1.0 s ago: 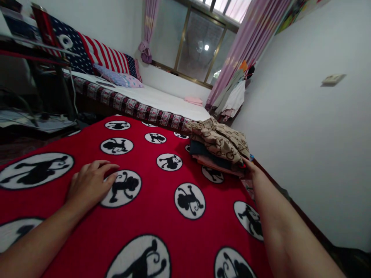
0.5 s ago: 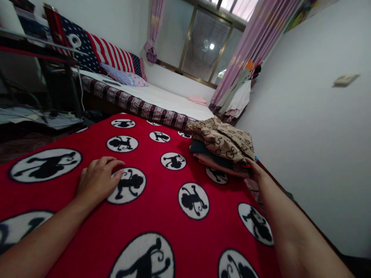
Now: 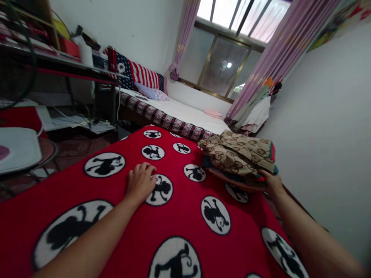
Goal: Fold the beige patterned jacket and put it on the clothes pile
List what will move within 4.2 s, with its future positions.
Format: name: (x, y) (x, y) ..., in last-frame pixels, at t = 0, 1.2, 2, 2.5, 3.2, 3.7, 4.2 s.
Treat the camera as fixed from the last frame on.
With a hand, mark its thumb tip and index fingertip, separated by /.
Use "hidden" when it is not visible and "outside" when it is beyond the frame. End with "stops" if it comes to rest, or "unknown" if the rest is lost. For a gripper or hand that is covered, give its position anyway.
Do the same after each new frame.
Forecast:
stack of folded clothes: (239, 161) (143, 161) (153, 161) (160, 164) (164, 162) (163, 154) (167, 144)
maroon garment: hidden (188, 178) (187, 216) (186, 246) (188, 250) stops
mustard yellow garment: hidden (160, 134) (172, 149) (181, 146) (151, 139) (155, 132) (164, 119)
left hand: (155, 175)/(156, 171) (161, 163)/(156, 150) (159, 163)/(154, 151) (171, 127)/(168, 126) (143, 192)/(164, 167) (153, 164)/(164, 156) (160, 143)/(169, 138)
right hand: (258, 168)/(260, 164) (185, 181)/(203, 165) unknown

